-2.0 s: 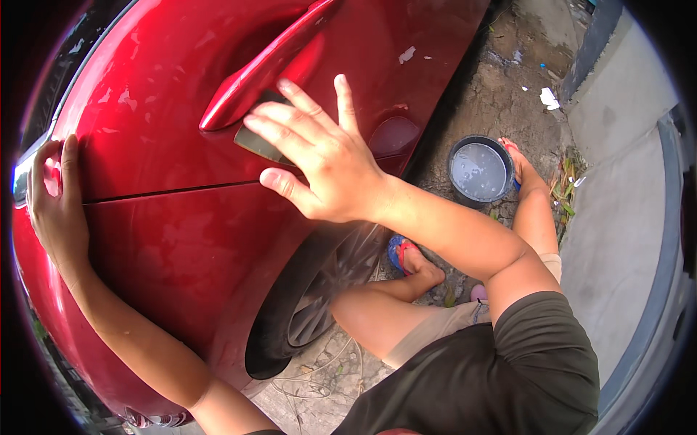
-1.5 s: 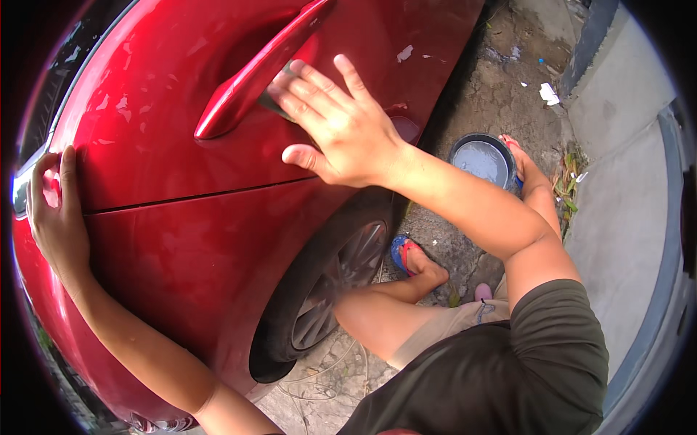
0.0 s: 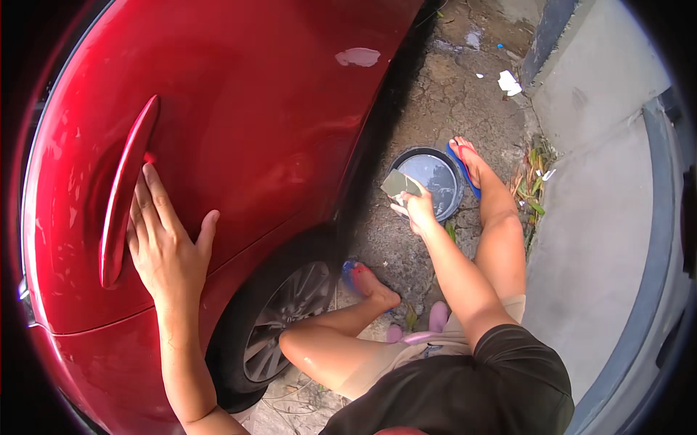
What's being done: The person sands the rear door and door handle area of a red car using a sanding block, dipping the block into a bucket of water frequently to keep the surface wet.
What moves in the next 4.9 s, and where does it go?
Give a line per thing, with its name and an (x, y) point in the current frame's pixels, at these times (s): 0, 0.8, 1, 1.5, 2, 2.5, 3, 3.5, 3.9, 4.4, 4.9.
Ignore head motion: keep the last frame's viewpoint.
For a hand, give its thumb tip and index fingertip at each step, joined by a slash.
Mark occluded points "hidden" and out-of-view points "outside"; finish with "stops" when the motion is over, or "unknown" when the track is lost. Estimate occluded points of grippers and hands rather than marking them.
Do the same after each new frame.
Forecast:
dark gray-green sandpaper pad: (397, 185) (253, 130) (154, 100) (123, 164) (130, 159) (120, 147) (129, 163) (122, 145) (119, 151) (124, 137) (118, 124)
left hand: (206, 215)/(156, 166) (157, 188)/(115, 161) (149, 155)/(127, 117) (187, 365)/(147, 361) (393, 266)/(388, 249) (431, 222)/(427, 203) (430, 226)/(427, 206) (428, 228)/(424, 210) (423, 227)/(419, 207) (421, 229)/(417, 209) (414, 230)/(409, 208)
right hand: (401, 196)/(401, 180) (270, 125)/(244, 113) (165, 103)/(156, 96) (123, 144)/(108, 148) (129, 137)/(104, 147) (109, 129)/(91, 159) (107, 118)/(86, 170) (102, 105)/(79, 174) (102, 108)/(81, 190) (129, 98)/(73, 186) (125, 118)/(86, 109)

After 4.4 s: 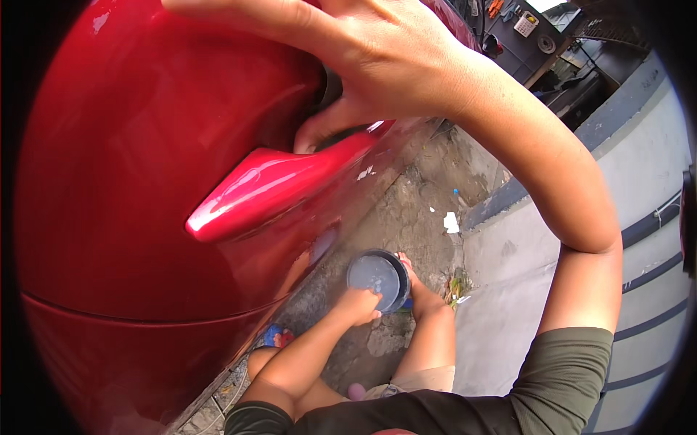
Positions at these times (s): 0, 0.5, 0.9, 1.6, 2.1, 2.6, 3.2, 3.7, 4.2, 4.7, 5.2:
dark gray-green sandpaper pad: (330, 89) (367, 83) (444, 145) (285, 193) (309, 212) (313, 197) (319, 178) (377, 211) (366, 285) (370, 281) (374, 238)
left hand: (380, 315)/(378, 299) (378, 314)/(374, 296) (375, 325)/(374, 305) (393, 334)/(401, 314) (398, 342)/(408, 318) (404, 340)/(411, 318) (385, 340)/(392, 324) (320, 293)/(337, 255) (285, 268)/(320, 215) (278, 278)/(316, 230) (345, 190)/(392, 137)
right hand: (330, 55)/(224, 26) (374, 90)/(379, 25) (465, 105)/(487, 80) (268, 244)/(311, 158) (238, 270)/(309, 157) (241, 280)/(318, 155) (255, 281)/(306, 169) (391, 220)/(379, 205) (365, 286)/(365, 280) (368, 283)/(370, 278) (374, 247)/(376, 232)

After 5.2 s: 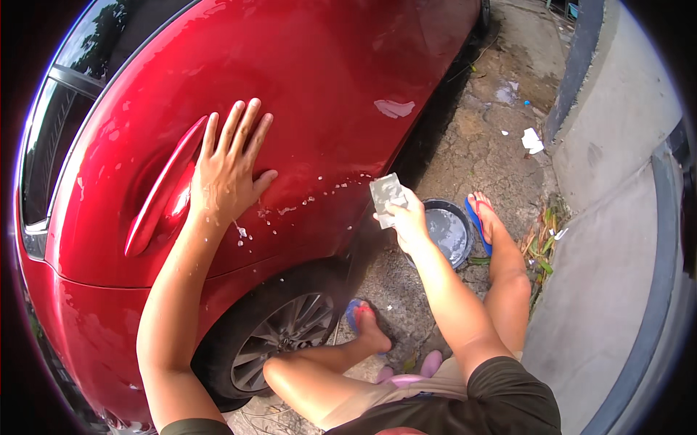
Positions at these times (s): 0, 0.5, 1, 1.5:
dark gray-green sandpaper pad: (388, 196) (440, 235) (445, 240) (298, 22)
left hand: (275, 178)/(274, 117) (325, 266)/(340, 239) (263, 306)/(256, 276) (389, 297)/(385, 271)
right hand: (388, 205)/(390, 188) (435, 242)/(439, 231) (451, 237)/(451, 226) (289, 44)/(307, 22)

